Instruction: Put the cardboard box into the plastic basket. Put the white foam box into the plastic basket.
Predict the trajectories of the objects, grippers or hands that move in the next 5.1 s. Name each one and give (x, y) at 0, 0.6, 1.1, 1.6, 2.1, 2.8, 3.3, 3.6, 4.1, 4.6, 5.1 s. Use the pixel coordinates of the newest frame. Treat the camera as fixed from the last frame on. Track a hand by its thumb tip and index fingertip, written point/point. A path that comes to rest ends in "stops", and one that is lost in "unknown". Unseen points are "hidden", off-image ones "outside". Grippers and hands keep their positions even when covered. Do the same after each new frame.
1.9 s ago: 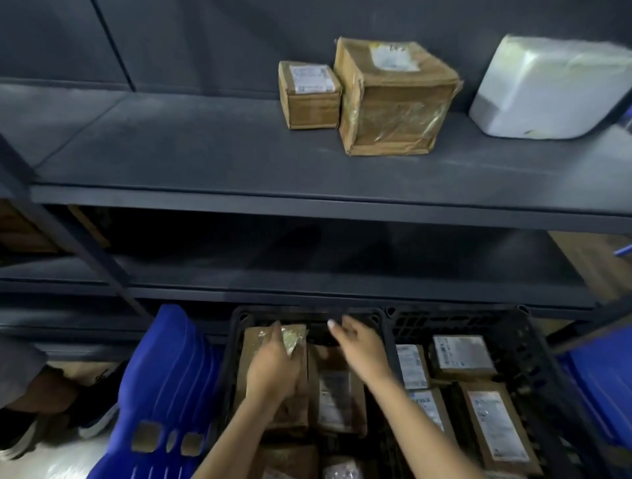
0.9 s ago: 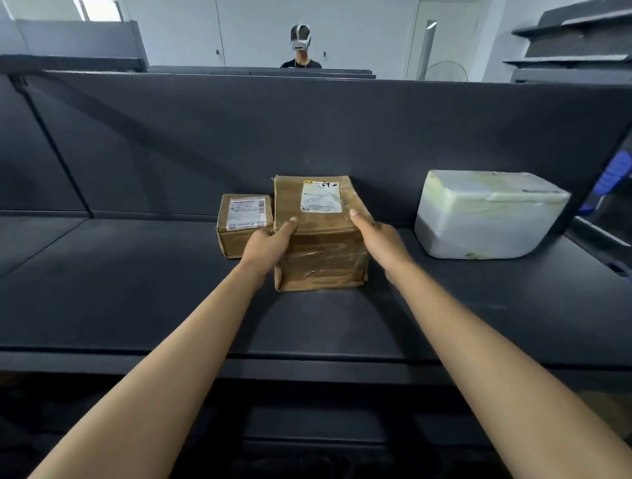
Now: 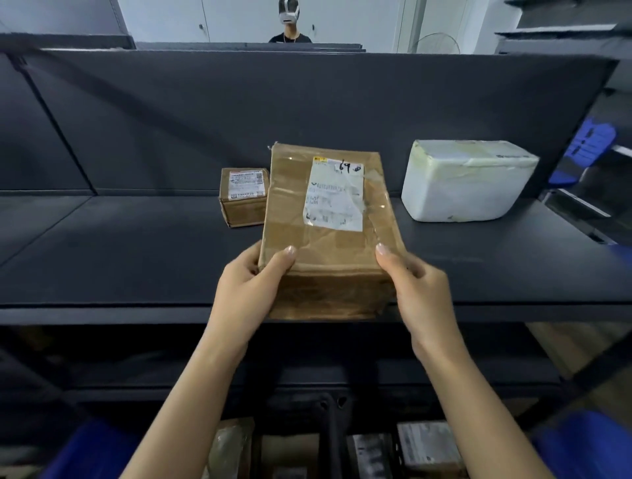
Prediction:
large cardboard box marked 69: (329, 229) outside outside outside outside outside outside outside outside outside outside
left hand: (290, 245)/(302, 245) outside outside outside outside outside outside outside outside outside/(268, 443) (427, 296)/(386, 271)
right hand: (377, 246)/(371, 249) outside outside outside outside outside outside outside outside outside/(399, 455) (494, 281)/(508, 257)

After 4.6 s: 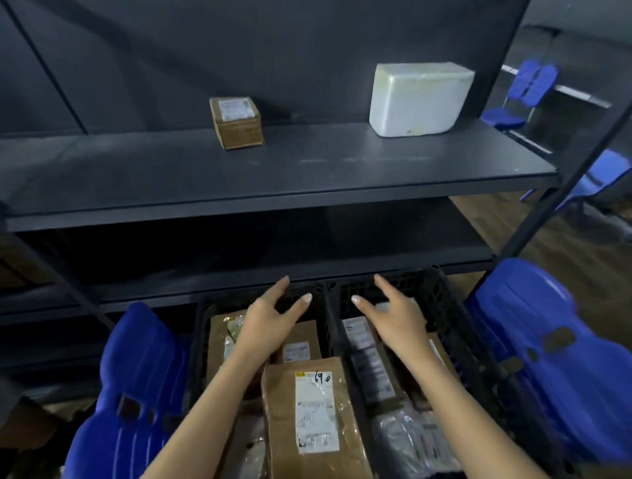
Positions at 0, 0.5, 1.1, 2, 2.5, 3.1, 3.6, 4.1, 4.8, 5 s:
white foam box: (420, 99) (420, 99) (420, 99) (429, 87) (415, 154) (296, 265) (207, 337) (224, 355) (257, 262) (264, 274)
left hand: (307, 296)/(286, 274) (390, 164)/(360, 158) (408, 122)/(384, 120) (412, 89)/(397, 83) (399, 170)/(371, 169) (238, 306)/(232, 290) (127, 402)/(125, 359) (151, 417)/(151, 378) (201, 272)/(207, 272) (219, 284)/(218, 282)
right hand: (354, 297)/(376, 270) (435, 153)/(447, 141) (451, 113)/(457, 113) (451, 109)/(459, 99) (454, 189)/(455, 174) (354, 324)/(361, 291) (283, 378)/(283, 339) (297, 394)/(300, 351) (310, 268)/(311, 257) (310, 274)/(310, 265)

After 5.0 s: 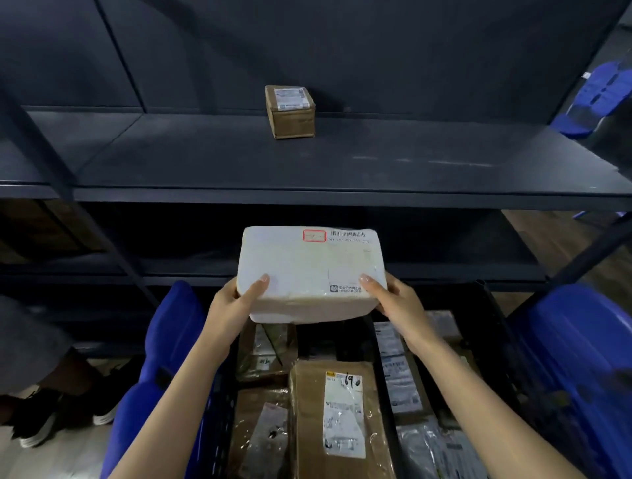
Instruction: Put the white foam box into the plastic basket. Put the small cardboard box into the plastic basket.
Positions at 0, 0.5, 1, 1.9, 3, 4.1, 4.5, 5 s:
white foam box: (311, 272) (261, 341) (250, 408) (245, 450) (247, 447) (252, 399) stops
left hand: (266, 277)/(264, 274) (245, 378)/(234, 378) (260, 463)/outside outside outside (351, 225)/(288, 204) (322, 162)/(276, 135) (285, 128)/(257, 109)
right hand: (361, 278)/(359, 269) (309, 308)/(306, 299) (287, 344)/(275, 339) (271, 393)/(259, 388) (274, 396)/(260, 389) (369, 233)/(354, 204) (349, 168)/(355, 148) (312, 132)/(332, 116)

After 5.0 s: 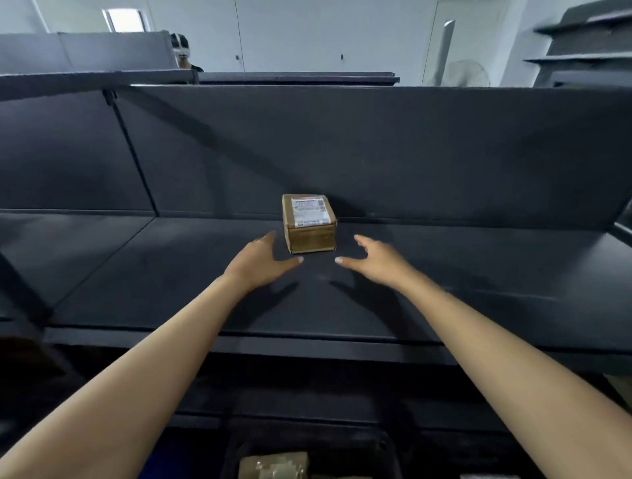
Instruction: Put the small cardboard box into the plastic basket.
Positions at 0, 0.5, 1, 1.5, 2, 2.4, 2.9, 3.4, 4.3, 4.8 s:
small cardboard box with red-marked label: (309, 223) (310, 222) (317, 221) (342, 351) outside outside outside outside outside outside
left hand: (302, 257)/(271, 230) (302, 239)/(289, 231) (316, 251)/(308, 228) (339, 416)/(317, 353) outside/(376, 464) outside outside outside outside outside
right hand: (334, 259)/(356, 234) (320, 236)/(331, 225) (329, 249)/(336, 228) (364, 419)/(381, 351) outside outside outside outside outside outside

